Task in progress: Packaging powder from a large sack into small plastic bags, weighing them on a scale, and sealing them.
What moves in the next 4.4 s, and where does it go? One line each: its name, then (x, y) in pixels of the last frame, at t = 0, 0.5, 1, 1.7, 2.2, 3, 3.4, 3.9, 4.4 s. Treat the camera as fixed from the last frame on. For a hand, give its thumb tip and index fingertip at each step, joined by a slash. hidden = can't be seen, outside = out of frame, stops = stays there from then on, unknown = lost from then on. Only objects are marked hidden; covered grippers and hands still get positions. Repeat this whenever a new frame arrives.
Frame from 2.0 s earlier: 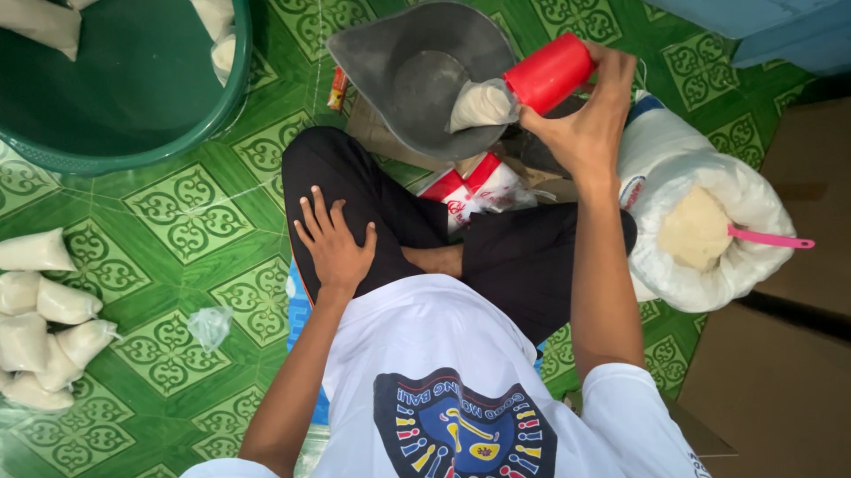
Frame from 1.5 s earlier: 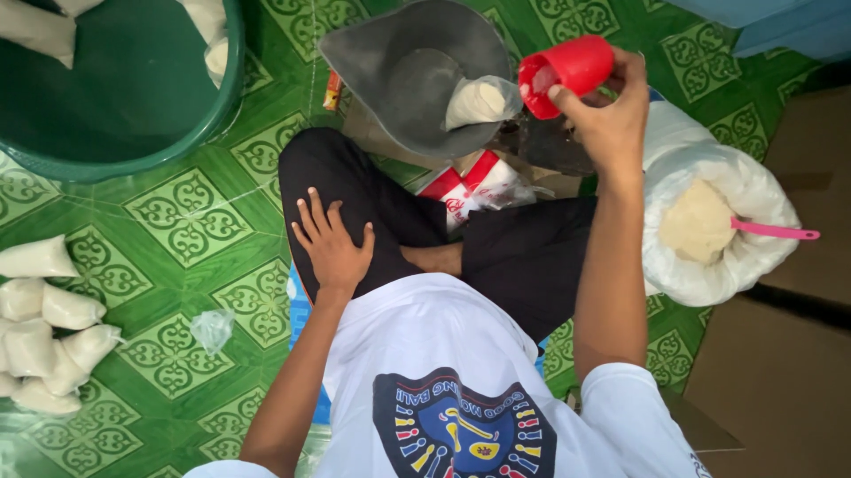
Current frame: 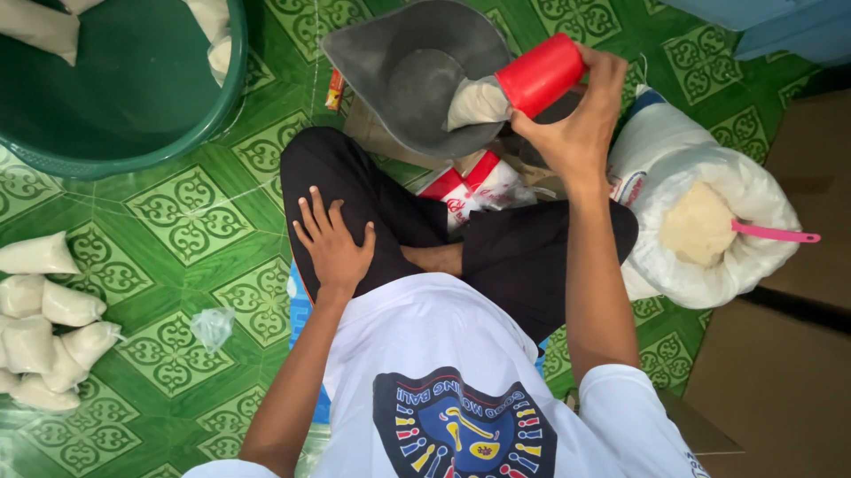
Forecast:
red plastic cup: (541, 74) (535, 74) (576, 77) (591, 80) (589, 80) (591, 81) (653, 97) (835, 204) outside
right hand: (516, 109)/(573, 52) (516, 108)/(572, 52) (572, 93)/(612, 59) (584, 94)/(620, 62) (584, 93)/(619, 61) (583, 97)/(618, 64) (615, 113)/(647, 91) (722, 208)/(776, 212) (716, 231)/(788, 236)

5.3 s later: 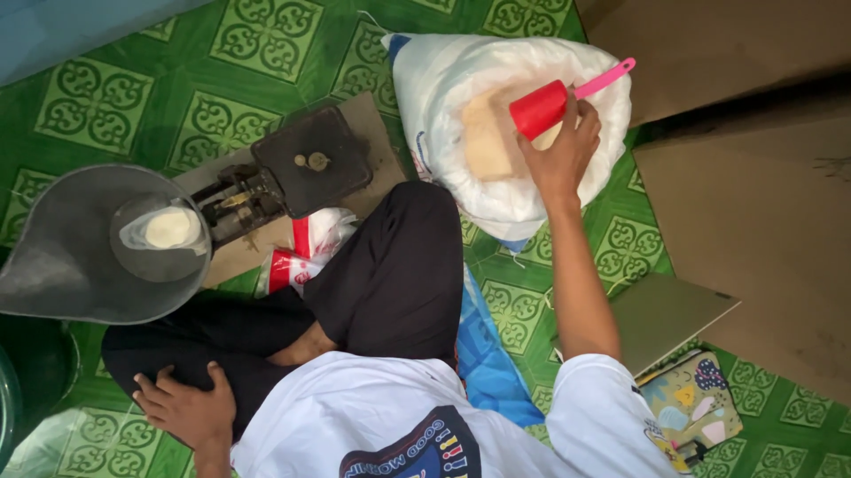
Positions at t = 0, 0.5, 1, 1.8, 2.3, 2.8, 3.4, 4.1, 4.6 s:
left hand: (209, 365)/(168, 373) (337, 280)/(302, 266) (409, 106)/(416, 123) (437, 99)/(455, 114) (467, 173)/(440, 168) (446, 197)/(470, 206) (445, 191)/(483, 199) (440, 185)/(479, 190) (446, 231)/(477, 239)
right hand: (521, 134)/(573, 89) (478, 160)/(502, 133) (451, 177)/(464, 153) (466, 164)/(478, 151) (505, 232)/(524, 164) (564, 197)/(560, 179) (557, 233)/(543, 218) (490, 235)/(480, 215) (557, 155)/(550, 143)

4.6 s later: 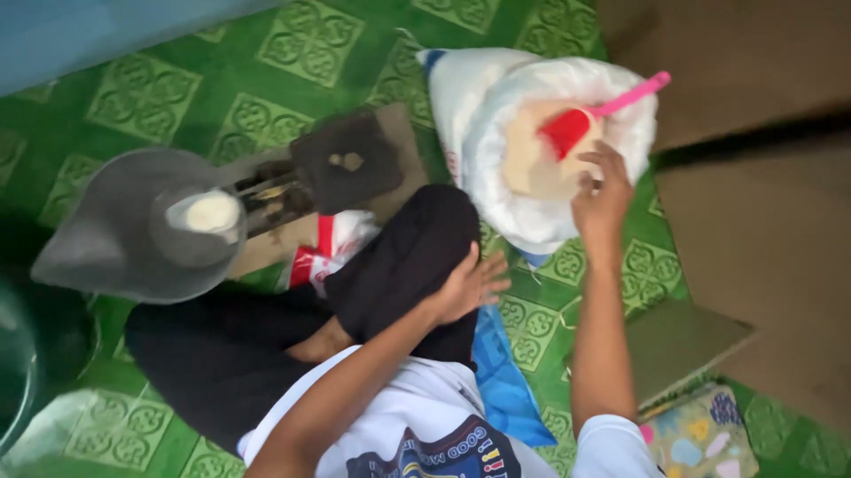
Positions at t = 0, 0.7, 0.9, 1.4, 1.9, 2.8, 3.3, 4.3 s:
small powder-filled plastic bag: (207, 212) (207, 212) (207, 212) (217, 213) (211, 214) (81, 260) outside outside
left hand: (472, 241)/(499, 252) (286, 323)/(308, 297) (233, 287)/(229, 268) (201, 220)/(177, 204) (187, 225)/(169, 206) (40, 265)/(27, 232) outside outside
right hand: (587, 174)/(581, 161) (425, 142)/(422, 112) (277, 180)/(280, 158) (241, 197)/(264, 196) (233, 198)/(250, 195) (78, 224)/(122, 228) outside/(16, 333) outside

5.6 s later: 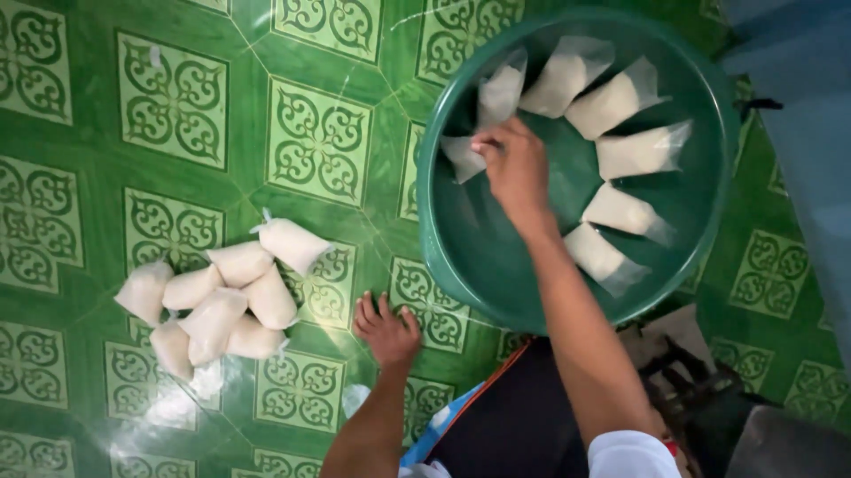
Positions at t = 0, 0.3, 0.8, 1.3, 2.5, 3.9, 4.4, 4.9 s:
red and white packet of plastic bags: (624, 455) (624, 455) (624, 455) (624, 455) (624, 455) (624, 455) (610, 444) (629, 452)
left hand: (405, 309)/(383, 294) (405, 312)/(384, 295) (407, 311)/(385, 294) (408, 311)/(386, 295) (407, 311)/(385, 296) outside (590, 423)/(625, 436) (617, 422)/(636, 416)
right hand: (471, 144)/(474, 142) (458, 156)/(468, 133) (462, 144)/(478, 117) (472, 128)/(474, 127) (503, 282)/(516, 254) outside outside outside

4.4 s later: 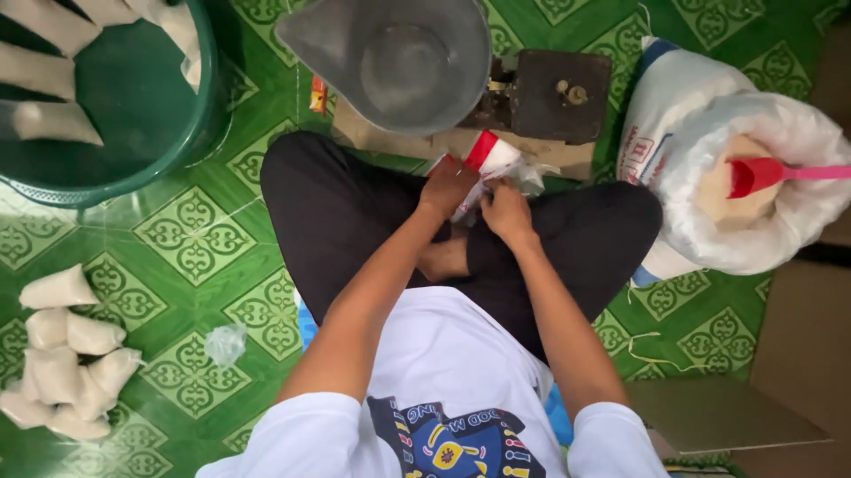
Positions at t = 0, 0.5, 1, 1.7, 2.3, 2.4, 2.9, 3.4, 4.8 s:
red and white packet of plastic bags: (465, 190) (454, 177) (446, 170) (441, 177) (447, 175) (448, 175) (447, 178) (447, 175) (418, 151)
left hand: (453, 194)/(476, 173) (427, 169)/(435, 149) (427, 159)/(432, 146) (427, 163)/(428, 160) (424, 162)/(427, 159) (423, 165)/(425, 160) (426, 167)/(435, 155) (428, 169)/(429, 147) (510, 217)/(493, 169)
right hand: (483, 193)/(486, 183) (494, 178)/(497, 162) (481, 174)/(475, 169) (452, 185)/(455, 182) (469, 182)/(470, 181) (470, 185)/(470, 184) (463, 187)/(464, 182) (463, 178)/(466, 172) (528, 171)/(522, 183)

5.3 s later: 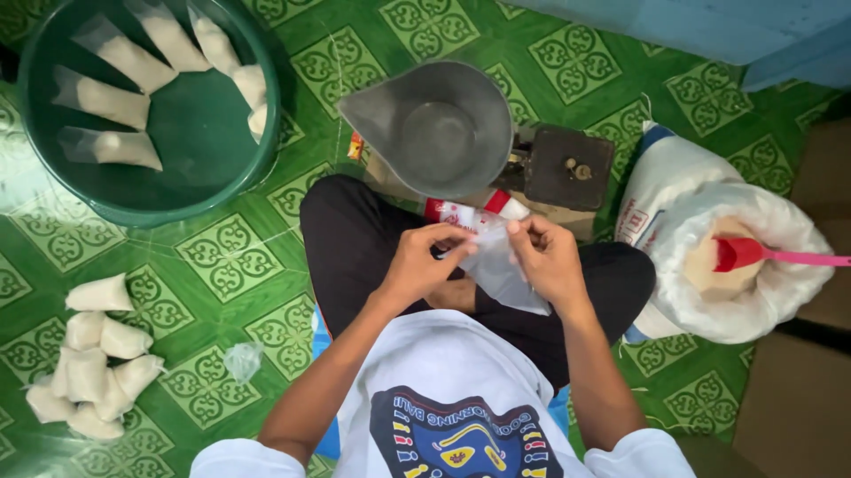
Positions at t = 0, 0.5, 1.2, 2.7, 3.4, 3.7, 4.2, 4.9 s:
empty clear plastic bag: (503, 266) (486, 244) (480, 231) (440, 232) (465, 210) (488, 210) (491, 214) (538, 236)
left hand: (476, 248)/(475, 238) (440, 219)/(445, 221) (423, 219)/(433, 223) (464, 252)/(461, 242) (448, 228)/(447, 222) (485, 233)/(485, 231) (504, 236)/(492, 190) (527, 224)/(537, 219)
right hand: (510, 224)/(510, 242) (513, 223)/(511, 223) (521, 235)/(519, 239) (438, 253)/(451, 233) (498, 226)/(495, 205) (520, 219)/(521, 200) (519, 215)/(518, 202) (555, 229)/(553, 230)

